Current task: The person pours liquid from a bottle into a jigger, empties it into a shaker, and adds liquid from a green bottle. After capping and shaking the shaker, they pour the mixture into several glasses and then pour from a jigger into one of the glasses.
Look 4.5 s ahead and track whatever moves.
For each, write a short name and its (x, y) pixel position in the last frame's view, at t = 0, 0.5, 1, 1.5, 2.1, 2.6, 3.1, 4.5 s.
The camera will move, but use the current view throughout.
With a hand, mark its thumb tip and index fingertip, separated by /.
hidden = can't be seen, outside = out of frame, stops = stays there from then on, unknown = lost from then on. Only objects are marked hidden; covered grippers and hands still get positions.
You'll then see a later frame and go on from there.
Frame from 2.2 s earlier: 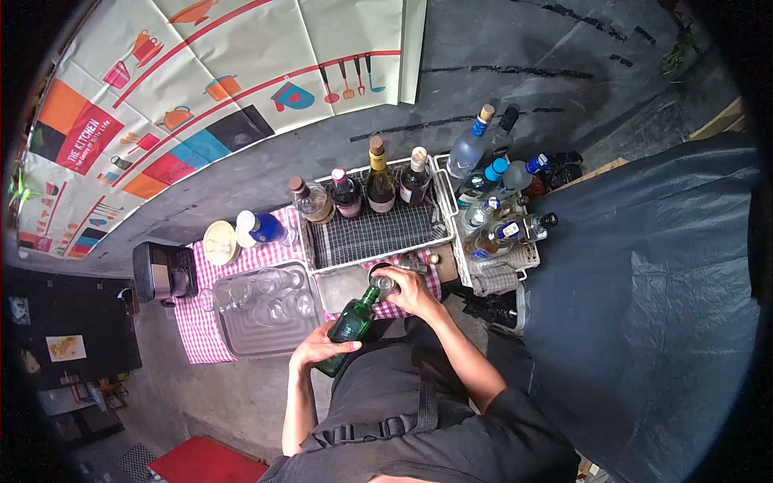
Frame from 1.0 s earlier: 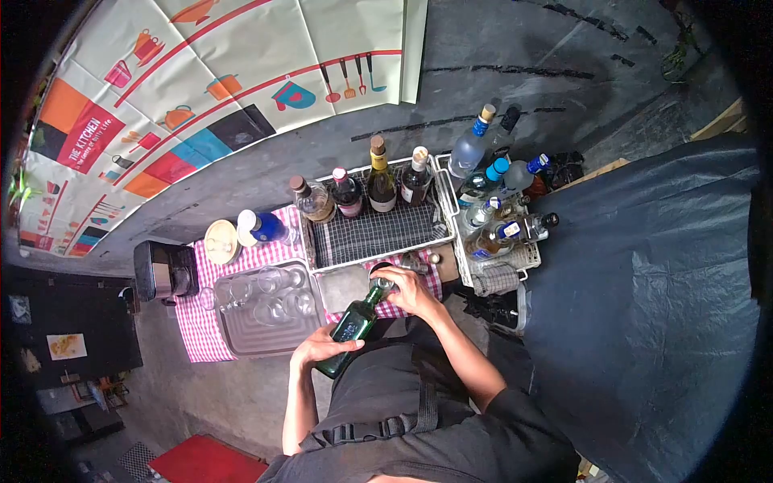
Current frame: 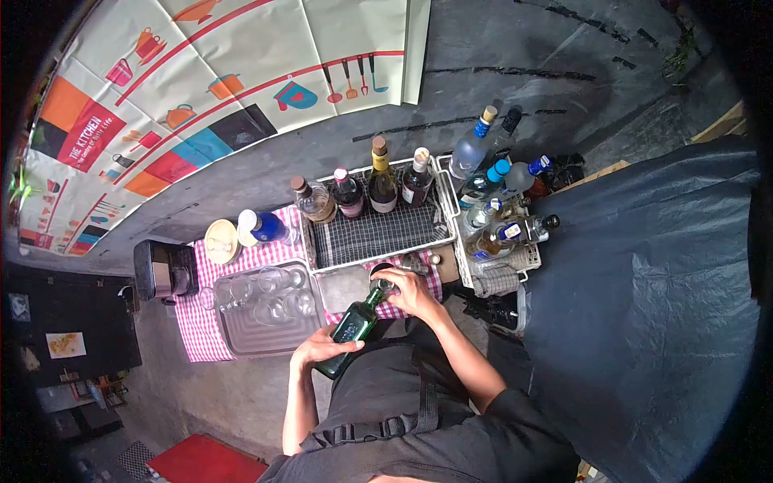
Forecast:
green glass bottle: (349, 331) (350, 329) (344, 326) (339, 329) (337, 331) (314, 342) (296, 350) (318, 338)
clear shot glass (jigger): (382, 286) (386, 288) (389, 280) (383, 280) (383, 279) (352, 291) stops
left hand: (362, 347)/(351, 333) (361, 349)/(352, 323) (355, 348)/(349, 321) (349, 351)/(345, 327) (348, 354)/(343, 326) (323, 371)/(319, 334) (305, 378)/(300, 343) (323, 370)/(320, 329)
right hand: (392, 294)/(374, 275) (385, 299)/(377, 277) (388, 297)/(381, 268) (388, 292)/(376, 264) (387, 289)/(377, 260) (353, 303)/(348, 280) (340, 298)/(343, 278) (435, 265)/(438, 250)

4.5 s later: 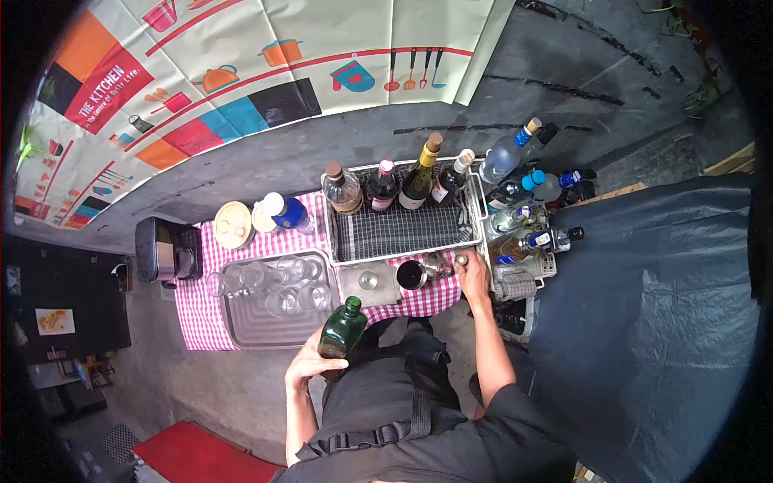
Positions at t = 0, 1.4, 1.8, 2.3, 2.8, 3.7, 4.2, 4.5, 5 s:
green glass bottle: (342, 334) (348, 387) (339, 424) (295, 410) (222, 377) (152, 305) (123, 253) (159, 247) (189, 247)
small silver bottle cap: (461, 260) (351, 405) (351, 431) (275, 421) (188, 375) (137, 281) (111, 246) (150, 239) (181, 243)
left hand: (348, 368)/(343, 325) (349, 429)/(345, 384) (344, 461)/(331, 422) (297, 445)/(284, 407) (214, 407)/(209, 372) (146, 332)/(154, 289) (129, 275)/(117, 248) (157, 263)/(146, 240) (178, 260)/(176, 238)
right hand: (459, 266)/(463, 251) (349, 419)/(345, 395) (339, 440)/(357, 433) (269, 428)/(276, 416) (187, 382)/(182, 367) (124, 306)/(124, 294) (109, 264)/(109, 248) (145, 252)/(148, 239) (176, 254)/(179, 242)

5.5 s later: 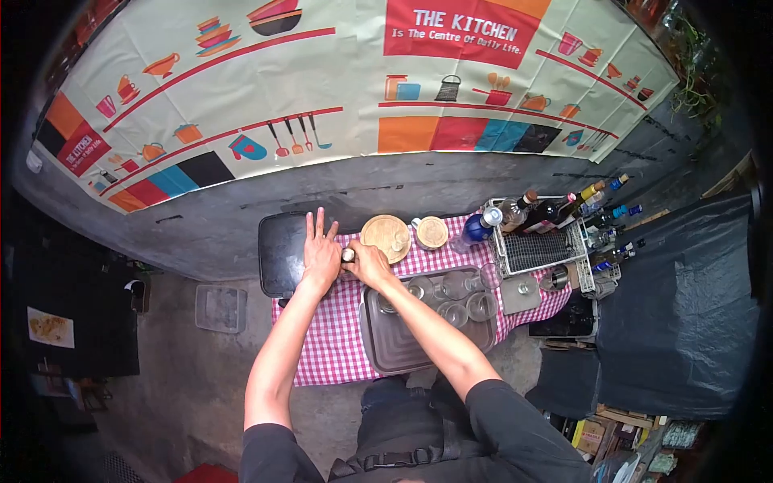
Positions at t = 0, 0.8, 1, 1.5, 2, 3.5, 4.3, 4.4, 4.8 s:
steel shaker cup: (553, 280) (553, 280) (553, 280) (553, 280) (553, 280) (561, 286) (601, 312) (600, 316) (587, 358)
domed steel shaker lid: (564, 276) (564, 276) (564, 276) (564, 276) (564, 276) (579, 275) (625, 303) (626, 309) (595, 352)
left hand: (335, 266)/(332, 249) (421, 317)/(422, 312) (481, 339)/(482, 338) (578, 361)/(586, 362) (605, 319)/(596, 307) (567, 292)/(554, 277) (610, 313)/(598, 295) (610, 319)/(599, 300) (592, 365)/(582, 338)
right hand: (343, 265)/(349, 251) (408, 311)/(400, 304) (476, 323)/(465, 328) (597, 375)/(579, 358) (614, 316)/(605, 325) (574, 288)/(576, 264) (623, 316)/(618, 293) (624, 322)/(620, 299) (597, 369)/(597, 341)

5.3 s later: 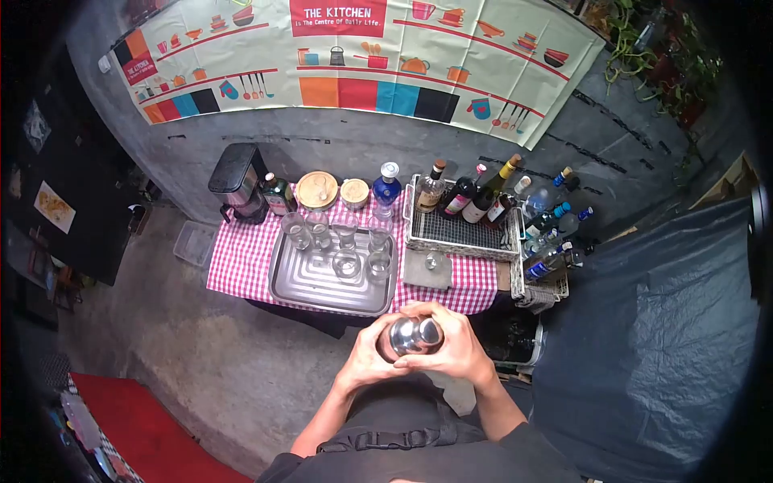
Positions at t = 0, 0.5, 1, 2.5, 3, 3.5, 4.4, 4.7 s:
steel shaker cup: (394, 342) (390, 418) (362, 445) (251, 382) (294, 397) (301, 395) (303, 383) (306, 386)
domed steel shaker lid: (417, 334) (404, 407) (375, 439) (268, 393) (309, 397) (315, 392) (315, 382) (331, 384)
left hand: (416, 366)/(406, 318) (409, 434)/(409, 397) (382, 455)/(373, 402) (279, 398)/(281, 360) (322, 409)/(325, 366) (330, 415)/(331, 371) (332, 403)/(333, 356) (332, 401)/(327, 356)
right hand: (400, 362)/(411, 313) (389, 438)/(381, 406) (357, 467)/(359, 427) (253, 404)/(253, 372) (291, 416)/(291, 382) (307, 410)/(304, 374) (300, 402)/(303, 362) (317, 398)/(321, 360)

